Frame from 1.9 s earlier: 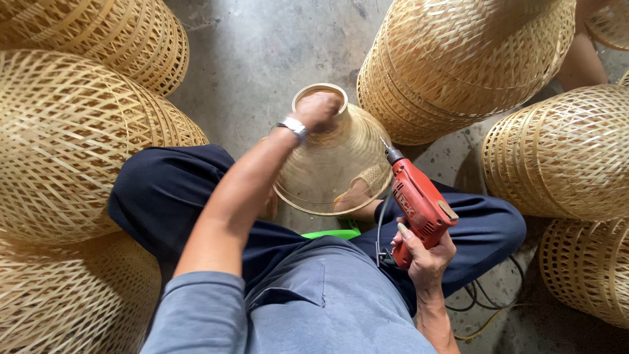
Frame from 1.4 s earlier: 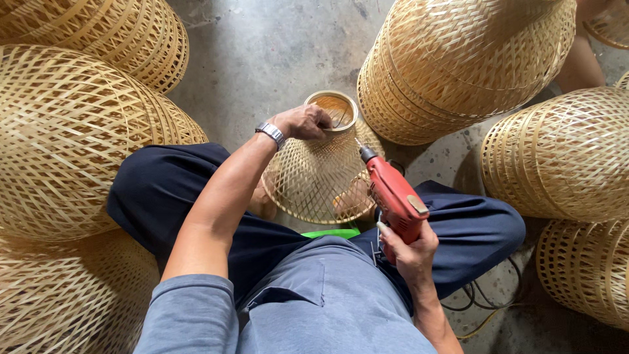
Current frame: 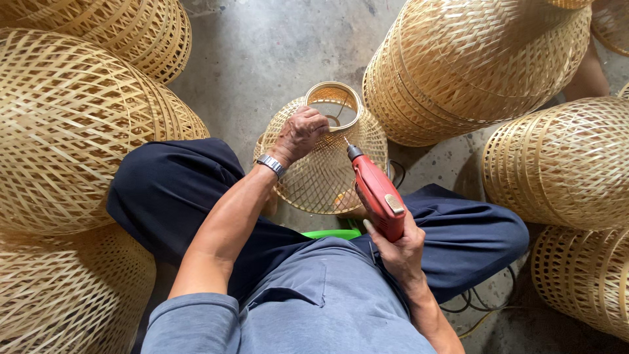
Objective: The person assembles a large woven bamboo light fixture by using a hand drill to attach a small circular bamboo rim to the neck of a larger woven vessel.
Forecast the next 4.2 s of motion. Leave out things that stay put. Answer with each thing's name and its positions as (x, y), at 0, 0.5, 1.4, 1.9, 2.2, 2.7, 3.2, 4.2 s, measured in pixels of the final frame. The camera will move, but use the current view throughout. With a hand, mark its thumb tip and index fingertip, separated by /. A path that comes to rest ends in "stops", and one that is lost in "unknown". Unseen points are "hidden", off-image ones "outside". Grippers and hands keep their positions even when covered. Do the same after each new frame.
red electric hand drill: (377, 195) (376, 200) (366, 196) (363, 193) (358, 194) (359, 193) (369, 192) (364, 188)
woven bamboo lampshade: (324, 152) (322, 154) (328, 166) stops
right hand: (367, 223)/(385, 199) (367, 227)/(386, 203) (358, 223)/(378, 196) (355, 220)/(373, 193) (353, 220)/(372, 192) (352, 219)/(367, 192) (361, 219)/(379, 195) (357, 213)/(374, 189)

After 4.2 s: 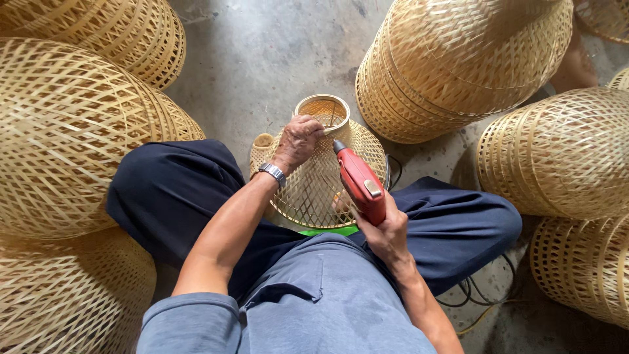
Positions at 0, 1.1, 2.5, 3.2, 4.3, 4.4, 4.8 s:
red electric hand drill: (361, 184) (400, 203) (363, 196) (356, 196) (367, 196) stops
left hand: (322, 132)/(320, 131) (322, 128)/(332, 120) (324, 133)/(319, 131) stops
right hand: (355, 209)/(370, 185) (387, 232)/(400, 215) (356, 224)/(374, 195) (350, 222)/(371, 193) (360, 221)/(378, 196) (360, 221)/(378, 196) (358, 216)/(375, 192)

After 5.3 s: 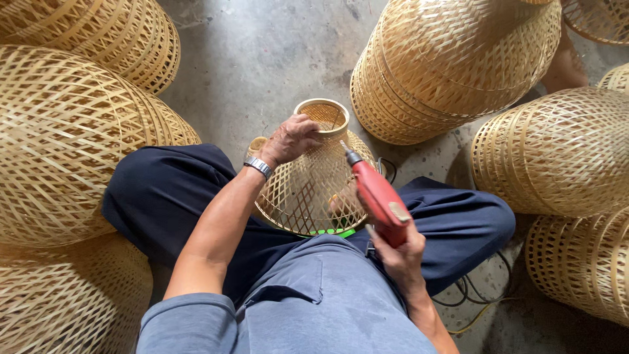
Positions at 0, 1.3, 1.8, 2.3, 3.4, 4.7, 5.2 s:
red electric hand drill: (379, 198) (423, 227) (423, 222) (422, 222) (412, 194) (414, 204) (406, 209)
woven bamboo lampshade: (314, 172) hidden (503, 37) (492, 35) stops
woven bamboo lampshade: (55, 143) (55, 143) (55, 143) (55, 143) (29, 155) (203, 69) (297, 121)
right hand: (370, 228)/(385, 209) (411, 247)/(413, 241) (413, 243)/(412, 235) (412, 243)/(411, 234) (407, 215)/(410, 198) (403, 230)/(404, 221) (395, 240)/(402, 223)

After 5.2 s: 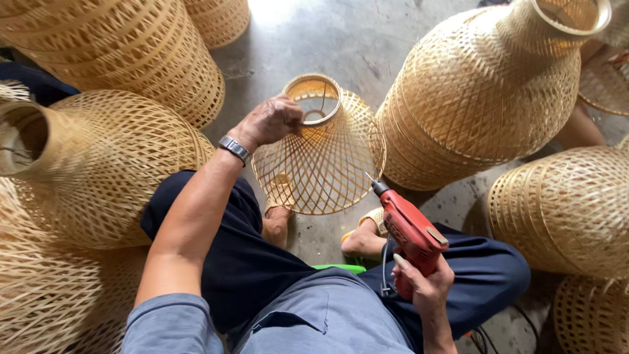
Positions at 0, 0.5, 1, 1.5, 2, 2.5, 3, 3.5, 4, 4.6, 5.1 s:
red electric hand drill: (412, 232) (402, 224) (405, 225) (385, 221) (380, 222) (378, 224) (364, 219) (363, 218) (355, 212) (373, 221) (371, 217)
woven bamboo lampshade: (318, 149) (321, 182) (313, 177) (337, 185) (326, 190) (333, 179) (327, 188) (326, 189) (327, 188) (336, 188) (338, 187)
left hand: (303, 132)/(295, 128) (311, 169)/(307, 163) (331, 165)/(327, 172) (331, 158)/(330, 158) (331, 170)/(330, 168) stops
right hand: (402, 261)/(408, 245) (394, 253)/(400, 241) (396, 252)/(401, 238) (376, 249)/(386, 236) (372, 248)/(383, 230) (370, 252)/(386, 229) (358, 243)/(372, 215) (358, 242)/(370, 214) (351, 235)/(367, 209) (366, 246)/(383, 222) (364, 242)/(380, 217)

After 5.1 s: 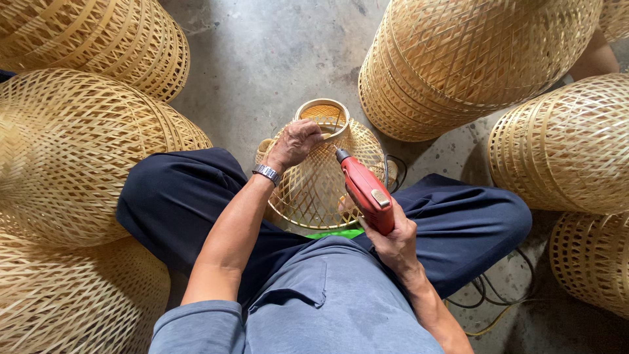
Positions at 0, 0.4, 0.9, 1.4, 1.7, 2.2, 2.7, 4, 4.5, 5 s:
red electric hand drill: (367, 192) (365, 192) (365, 192) (365, 193) (364, 196) (359, 191) (384, 199) (419, 207) (427, 207) (427, 209)
woven bamboo lampshade: (325, 167) (325, 168) (324, 168) (323, 169) (323, 171) (322, 171) (323, 170) (293, 108) (299, 161) (293, 156)
left hand: (321, 137)/(317, 137) (320, 138)/(317, 137) (321, 137)/(317, 139) (320, 138)/(316, 138) (320, 138)/(315, 139) (320, 139)/(315, 140) (322, 150)/(316, 142) (289, 122)/(288, 126) (303, 158)/(292, 149) (332, 142)/(319, 143)
right hand: (361, 219)/(377, 190) (361, 219)/(374, 190) (360, 218)/(374, 190) (358, 218)/(373, 193) (357, 221)/(371, 195) (352, 214)/(366, 190) (373, 229)/(391, 203) (405, 234)/(412, 218) (414, 232)/(418, 219) (414, 232)/(416, 219)

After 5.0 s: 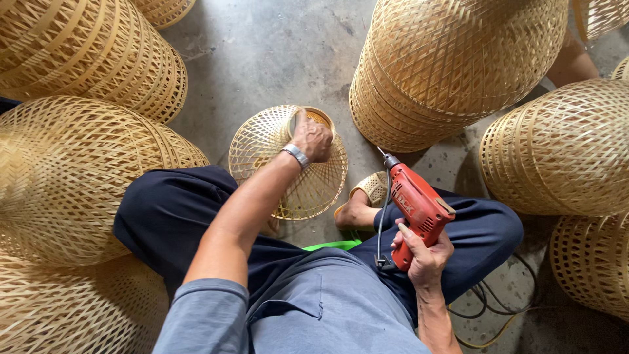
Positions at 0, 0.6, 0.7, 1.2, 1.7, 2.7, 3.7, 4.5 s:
red electric hand drill: (418, 205) (404, 203) (395, 201) (383, 198) (384, 195) (356, 195) (344, 190) (357, 194)
woven bamboo lampshade: (290, 161) (329, 165) (327, 167) (318, 174) (320, 166) (327, 180) stops
left hand: (327, 148)/(315, 149) (313, 131)/(313, 130) (311, 137)/(314, 134) (312, 136)/(309, 136) (313, 134)/(310, 134) (320, 139)/(313, 139) stops
right hand: (406, 228)/(409, 216) (396, 231)/(403, 214) (386, 229)/(394, 213) (376, 229)/(383, 213) (376, 228)/(387, 205) (352, 222)/(366, 194) (344, 216)/(359, 185) (353, 218)/(368, 192)

